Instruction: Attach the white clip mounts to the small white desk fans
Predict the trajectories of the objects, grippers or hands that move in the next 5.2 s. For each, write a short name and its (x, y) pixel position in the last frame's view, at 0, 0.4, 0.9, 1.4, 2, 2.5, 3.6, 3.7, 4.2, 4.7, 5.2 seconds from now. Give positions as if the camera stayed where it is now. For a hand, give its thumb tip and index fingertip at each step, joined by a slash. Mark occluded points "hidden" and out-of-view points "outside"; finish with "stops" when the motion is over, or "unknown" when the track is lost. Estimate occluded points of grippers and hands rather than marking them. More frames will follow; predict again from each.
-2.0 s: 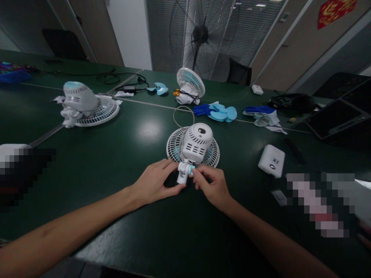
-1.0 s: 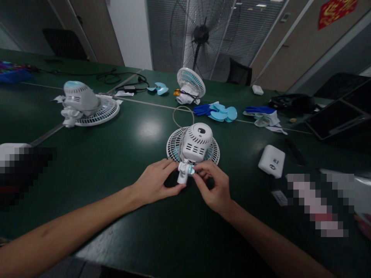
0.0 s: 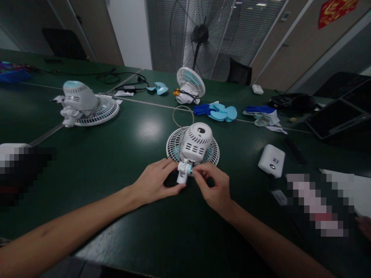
small white desk fan with black-marked motor housing: (194, 145) (194, 145) (194, 146) (194, 145) (194, 146) (195, 146) (194, 145) (194, 145) (193, 146) (160, 104) (153, 101)
light blue tightening knob: (190, 168) (191, 169) (191, 169) (189, 168) (190, 168) (190, 168) (190, 168) (189, 168) (171, 155) (149, 110) (149, 106)
left hand: (183, 186)/(181, 171) (183, 186)/(181, 171) (183, 185)/(182, 170) (183, 185)/(181, 170) (183, 185)/(181, 171) (182, 185)/(181, 171) (183, 184)/(180, 171) (183, 185)/(180, 171) (172, 159)/(178, 151) (151, 113)/(150, 107) (111, 115)/(92, 98)
right hand: (195, 173)/(193, 172) (196, 171)/(195, 171) (196, 175)/(193, 169) (194, 173)/(194, 176) (197, 173)/(192, 172) (194, 172)/(193, 175) (196, 174)/(192, 170) (195, 173)/(193, 170) (195, 174)/(193, 180) (193, 177)/(192, 183) (193, 177)/(192, 184)

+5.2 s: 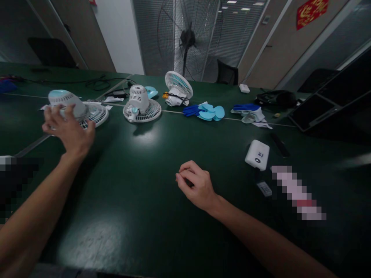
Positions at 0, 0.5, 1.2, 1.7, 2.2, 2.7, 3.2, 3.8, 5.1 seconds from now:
small white desk fan with blue motor cap: (74, 110) (75, 112) (75, 112) (74, 111) (75, 112) (81, 122) (144, 150) (191, 145) (191, 142)
white clip mount with white knob: hidden hidden hidden hidden (89, 134) (101, 142) (144, 197) (167, 185) (176, 165)
left hand: (98, 121)/(78, 106) (81, 125)/(74, 115) (84, 121)/(79, 115) (82, 121)/(81, 115) (84, 121)/(67, 114) (98, 129)/(90, 127) (149, 172)/(146, 173) (174, 166)/(177, 157) (177, 169)/(173, 164)
right hand: (179, 176)/(178, 182) (178, 176)/(178, 183) (177, 177)/(177, 183) (176, 178)/(176, 184) (176, 179)/(176, 184) (175, 179)/(175, 185) (165, 195)/(166, 178) (175, 183)/(173, 178) (193, 166)/(189, 163)

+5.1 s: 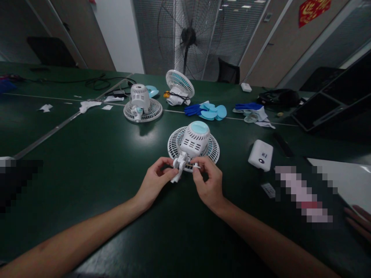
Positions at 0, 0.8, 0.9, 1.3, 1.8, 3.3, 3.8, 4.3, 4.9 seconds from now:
left hand: (179, 171)/(175, 165) (179, 174)/(177, 158) (179, 174)/(176, 157) (179, 175)/(178, 159) stops
right hand: (196, 167)/(192, 164) (192, 166)/(186, 156) (191, 166)/(187, 156) (190, 167)/(187, 162) (188, 168)/(188, 165) (187, 168)/(186, 162) (188, 165)/(188, 172) (188, 170)/(188, 162) (188, 164)/(187, 167)

